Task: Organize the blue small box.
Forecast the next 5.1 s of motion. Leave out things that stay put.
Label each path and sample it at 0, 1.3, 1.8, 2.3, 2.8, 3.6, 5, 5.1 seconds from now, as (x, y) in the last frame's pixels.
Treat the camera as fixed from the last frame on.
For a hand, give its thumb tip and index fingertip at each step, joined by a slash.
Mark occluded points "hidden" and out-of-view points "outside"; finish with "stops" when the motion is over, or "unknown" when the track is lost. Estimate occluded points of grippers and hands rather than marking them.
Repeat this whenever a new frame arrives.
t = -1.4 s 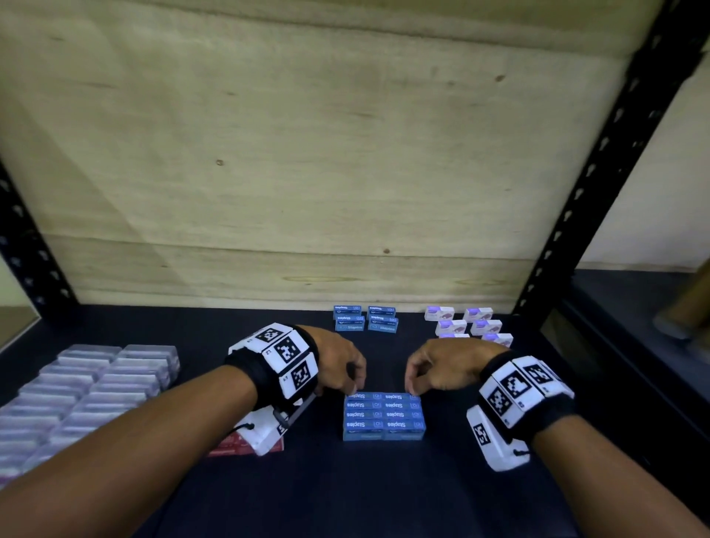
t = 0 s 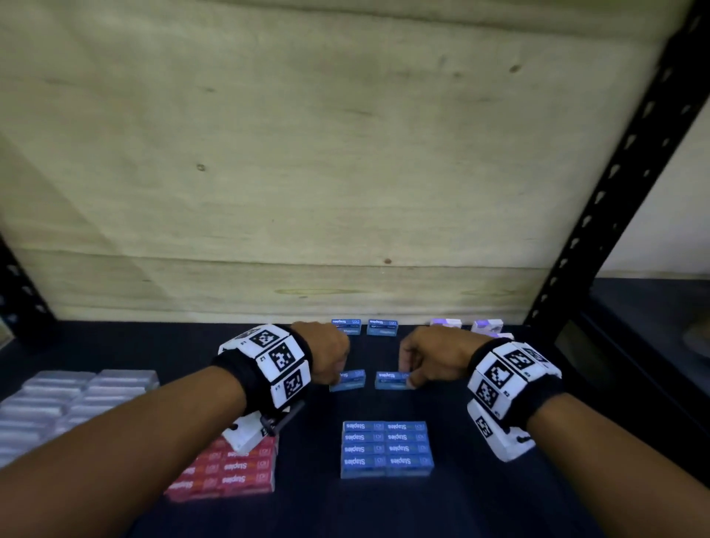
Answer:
small blue staples box: (348, 380) (362, 418) stops
small blue staples box: (392, 380) (406, 419) stops
small blue staples box: (346, 326) (346, 326) (346, 326) (346, 326) (350, 325) (356, 374) (365, 408) (364, 408)
small blue staples box: (383, 327) (383, 327) (383, 327) (383, 327) (382, 326) (389, 370) (404, 407) (403, 408)
left hand: (339, 376)/(334, 369) (357, 416)/(359, 411) (364, 416)/(363, 412) (364, 413)/(362, 407) (349, 327)/(347, 312) (344, 372)/(346, 362) (364, 405)/(363, 404) (365, 406)/(363, 406)
right hand: (408, 384)/(403, 373) (417, 414)/(413, 414) (412, 414)/(408, 413) (409, 407)/(407, 409) (397, 331)/(392, 317) (405, 372)/(399, 366) (412, 404)/(408, 404) (413, 404)/(408, 404)

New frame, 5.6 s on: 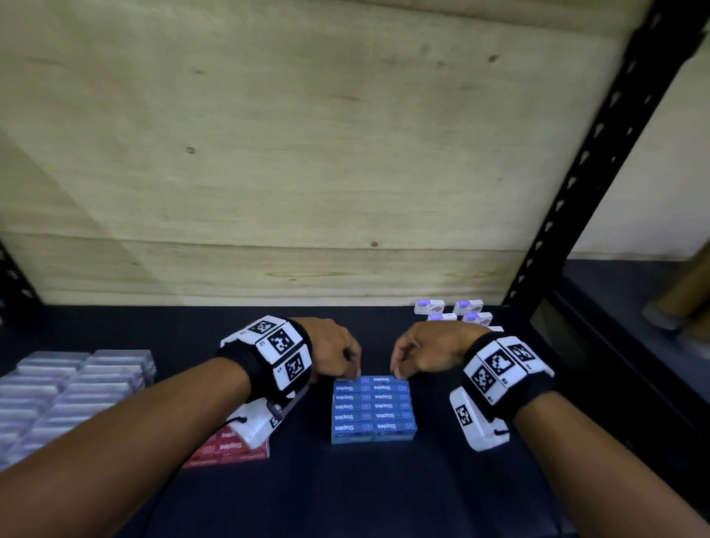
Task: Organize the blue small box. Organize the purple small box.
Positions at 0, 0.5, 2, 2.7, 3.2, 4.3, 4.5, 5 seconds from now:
small purple and white box: hidden (446, 334) (472, 413) (479, 415) (481, 416) (473, 416) stops
small purple and white box: (496, 328) (496, 328) (513, 410) stops
left hand: (361, 373)/(355, 377) (421, 325)/(412, 323) (463, 414)/(455, 400) (466, 419)/(456, 403) (465, 420)/(457, 401) (457, 332)/(451, 320) (443, 319)/(440, 306) (436, 316)/(434, 307)
right hand: (395, 373)/(391, 373) (497, 317)/(493, 315) (519, 417)/(516, 402) (522, 422)/(515, 408) (522, 424)/(518, 409) (513, 333)/(502, 324) (502, 319)/(488, 307) (492, 320)/(484, 317)

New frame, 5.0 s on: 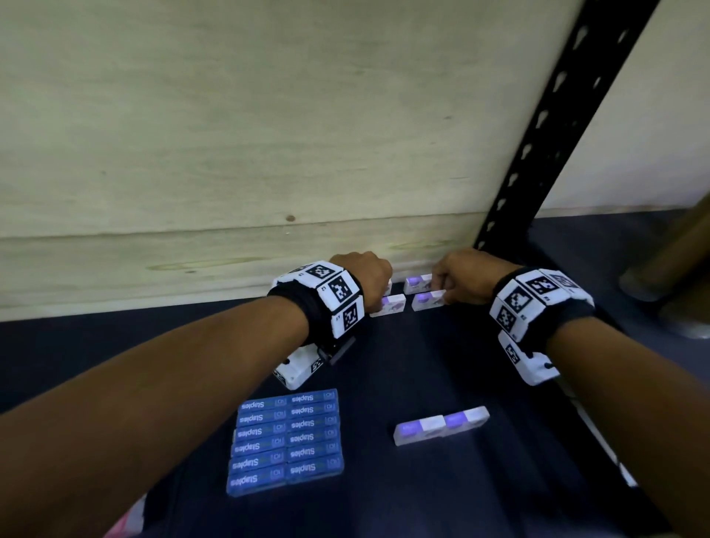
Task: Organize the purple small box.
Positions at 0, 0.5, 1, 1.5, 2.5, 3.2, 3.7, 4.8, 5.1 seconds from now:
small purple and white box: (389, 305) (396, 355) (400, 410) (404, 425) (431, 416) (417, 414) stops
small purple and white box: (429, 300) (442, 338) (466, 392) (478, 405) (460, 410) stops
small purple and white box: (388, 287) (388, 287) (388, 287) (388, 287) (388, 287) (381, 287) (378, 286) (403, 404) (405, 406)
small purple and white box: (418, 284) (418, 284) (418, 284) (418, 284) (418, 284) (418, 284) (418, 284) (463, 390) (466, 395)
left hand: (379, 301)/(377, 289) (383, 354)/(381, 336) (383, 403)/(381, 382) (382, 428)/(384, 400) (430, 438)/(414, 409) (381, 298)/(371, 272) (369, 282)/(366, 274) (392, 404)/(390, 385) (390, 404)/(394, 389)
right hand: (447, 298)/(437, 295) (460, 340)/(451, 333) (491, 395)/(477, 383) (507, 419)/(483, 397) (477, 431)/(449, 410) (444, 296)/(437, 273) (427, 285)/(423, 279) (481, 393)/(472, 384) (490, 381)/(468, 384)

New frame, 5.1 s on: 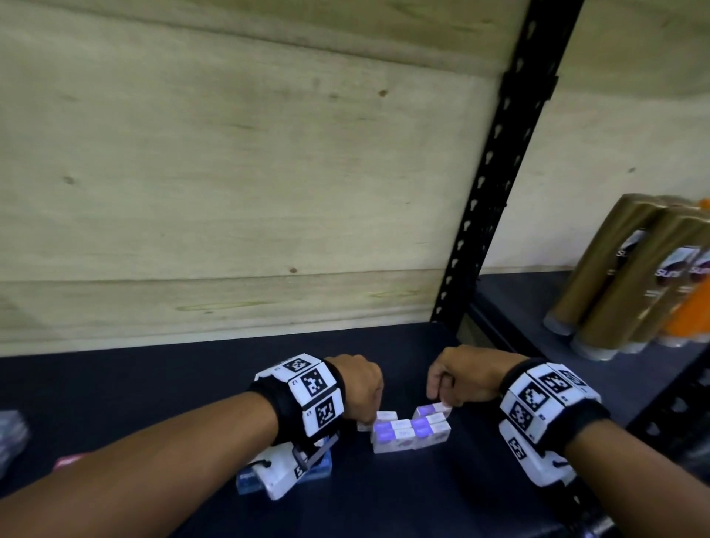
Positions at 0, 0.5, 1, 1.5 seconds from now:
small purple and white box: (382, 417) (392, 417) stops
left hand: (370, 418)/(373, 408) (388, 457)/(377, 421) (399, 456)/(388, 422) (399, 452)/(386, 419)
right hand: (449, 398)/(432, 402) (444, 456)/(419, 415) (435, 453)/(410, 416) (438, 452)/(409, 411)

